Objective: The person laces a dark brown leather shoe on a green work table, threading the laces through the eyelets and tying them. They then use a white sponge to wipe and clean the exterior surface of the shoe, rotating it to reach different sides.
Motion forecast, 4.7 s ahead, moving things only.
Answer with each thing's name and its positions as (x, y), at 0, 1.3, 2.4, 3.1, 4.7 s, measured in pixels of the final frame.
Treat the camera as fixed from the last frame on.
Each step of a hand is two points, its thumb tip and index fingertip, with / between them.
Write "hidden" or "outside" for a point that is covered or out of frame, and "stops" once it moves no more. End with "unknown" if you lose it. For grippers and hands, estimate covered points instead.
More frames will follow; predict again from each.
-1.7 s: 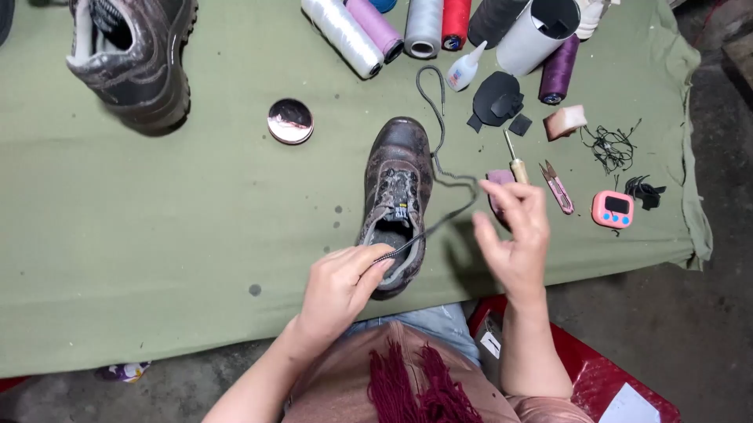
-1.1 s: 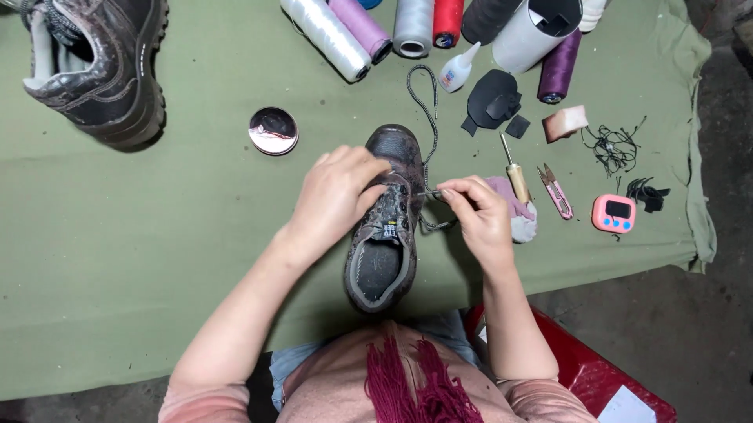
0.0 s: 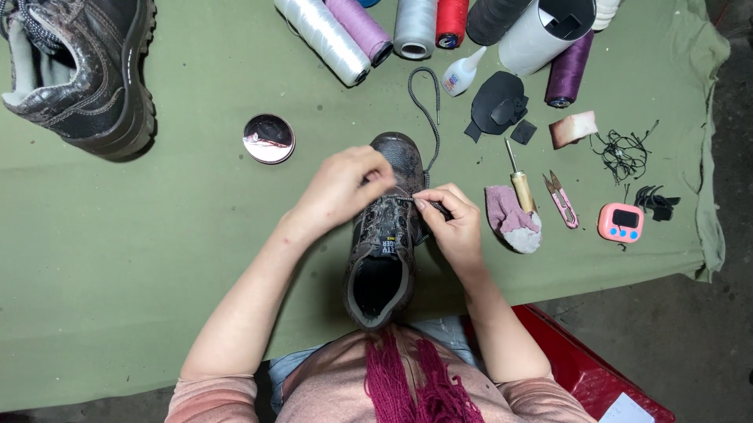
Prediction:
dark speckled shoelace: (433, 159) (432, 158) (424, 159) (419, 167) (382, 203)
left hand: (391, 186)/(390, 181) (394, 203)/(394, 197) (375, 206)/(382, 192) (375, 204)/(381, 194) unknown
right hand: (418, 201)/(415, 195) (422, 202)/(419, 197) (408, 187)/(405, 178) (390, 201)/(391, 202) (728, 90)/outside

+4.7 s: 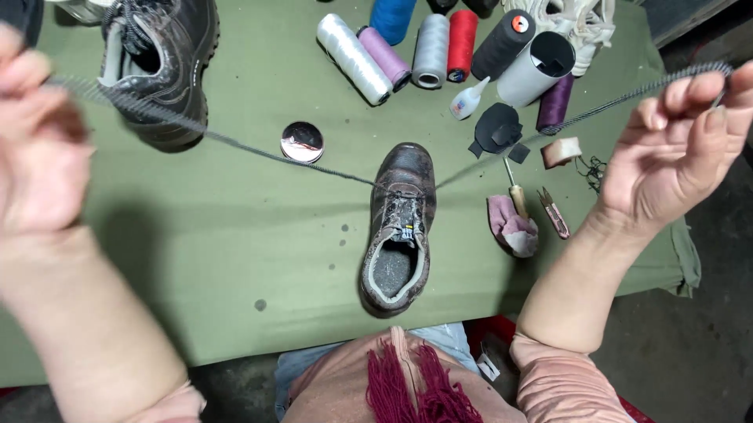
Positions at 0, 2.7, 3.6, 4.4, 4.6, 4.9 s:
dark speckled shoelace: (405, 190) (402, 196) (402, 196) (396, 203) stops
right hand: (673, 93)/(695, 75) (725, 226)/(713, 236) (433, 195)/(429, 185) (405, 204)/(403, 202) (396, 204)/(395, 203) (427, 186)/(420, 175)

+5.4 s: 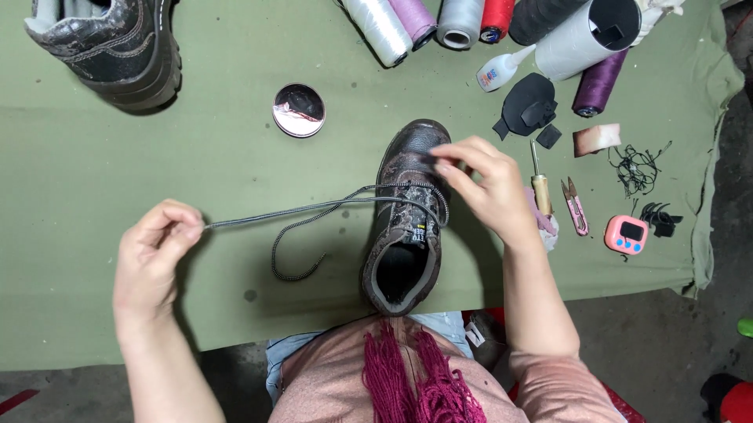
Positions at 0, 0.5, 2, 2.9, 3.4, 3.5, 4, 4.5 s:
dark speckled shoelace: (365, 200) (352, 207) (408, 207) (425, 197) stops
left hand: (199, 227)/(195, 232) (183, 250)/(179, 255) (437, 167)/(458, 154) (413, 203)/(421, 190) (412, 200)/(415, 192) stops
right hand: (438, 166)/(431, 155) (373, 192)/(350, 171) (426, 245)/(399, 235) (443, 206)/(438, 199) stops

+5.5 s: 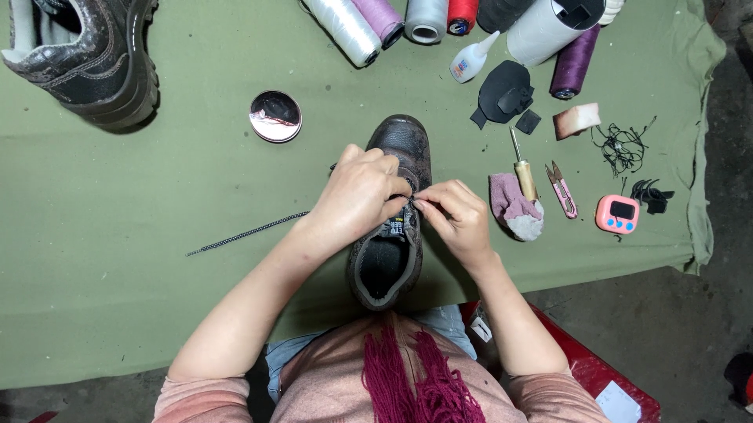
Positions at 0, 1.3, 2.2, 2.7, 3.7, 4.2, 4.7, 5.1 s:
dark speckled shoelace: (402, 194) (404, 193) (389, 197) (381, 199) (375, 205) (357, 215) (384, 205) (390, 205)
left hand: (400, 202)/(402, 198) (313, 190)/(313, 204) (369, 224)/(375, 214) (368, 225)/(370, 195) (161, 243)/(154, 221) (142, 257)/(135, 238) (144, 260)/(141, 239) (165, 241)/(140, 211)
right hand: (417, 199)/(417, 198) outside/(740, 244) (446, 204)/(443, 194) (392, 212)/(387, 208) (406, 176)/(400, 160) (345, 210)/(317, 189) (500, 169)/(494, 142) (680, 187)/(681, 175)

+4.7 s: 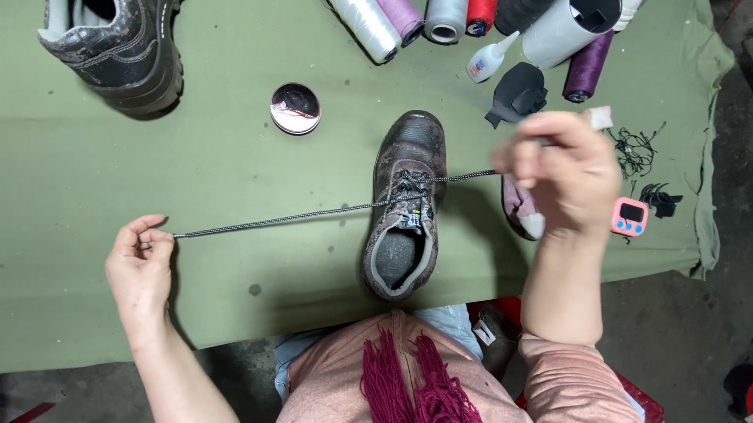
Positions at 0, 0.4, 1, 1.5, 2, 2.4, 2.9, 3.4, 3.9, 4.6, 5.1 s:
dark speckled shoelace: (407, 190) (413, 191) (438, 200) (429, 187) (423, 193) (422, 192) (425, 197) (414, 196) (413, 197) (411, 195) (437, 193)
left hand: (163, 241)/(161, 220) (185, 222)/(162, 191) (497, 175)/(511, 168) (418, 182)/(422, 175) (423, 206)/(422, 203) (423, 204)/(416, 208) (427, 210)/(427, 207) (360, 214)/(349, 251) (310, 168)/(325, 173) (312, 161)/(340, 152) (478, 213)/(468, 188)
right hand: (528, 153)/(524, 126) (708, 172)/(709, 161) (480, 198)/(475, 207) (447, 211)/(448, 198) (439, 210)/(439, 210) (441, 207)/(437, 205) (436, 212)/(437, 207) (673, 202)/(669, 213) (703, 207)/(696, 208) (458, 213)/(456, 212) (480, 134)/(461, 63)

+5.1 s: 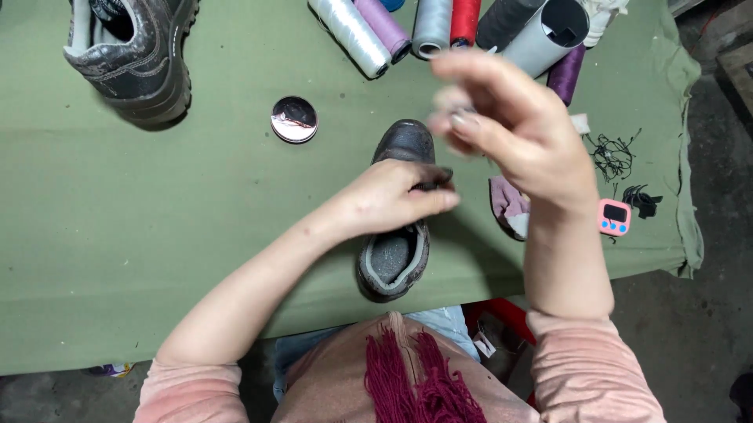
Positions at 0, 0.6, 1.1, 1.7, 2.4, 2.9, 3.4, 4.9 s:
dark speckled shoelace: (421, 182) (403, 186) (401, 194) (406, 201) (405, 198) (407, 193) (409, 184) (410, 181)
left hand: (459, 201)/(452, 182) (407, 193)/(426, 164) (417, 172)/(423, 162) (327, 215)/(340, 236) (360, 207)/(363, 204) (382, 169)/(390, 179) (421, 188)/(426, 187) (409, 190)/(412, 191)
right hand: (454, 124)/(435, 64) (440, 214)/(428, 193) (416, 170)/(401, 188) (511, 204)/(509, 199) (451, 199)/(450, 198) (455, 214)/(452, 218) (415, 170)/(412, 164) (418, 167)/(411, 179)

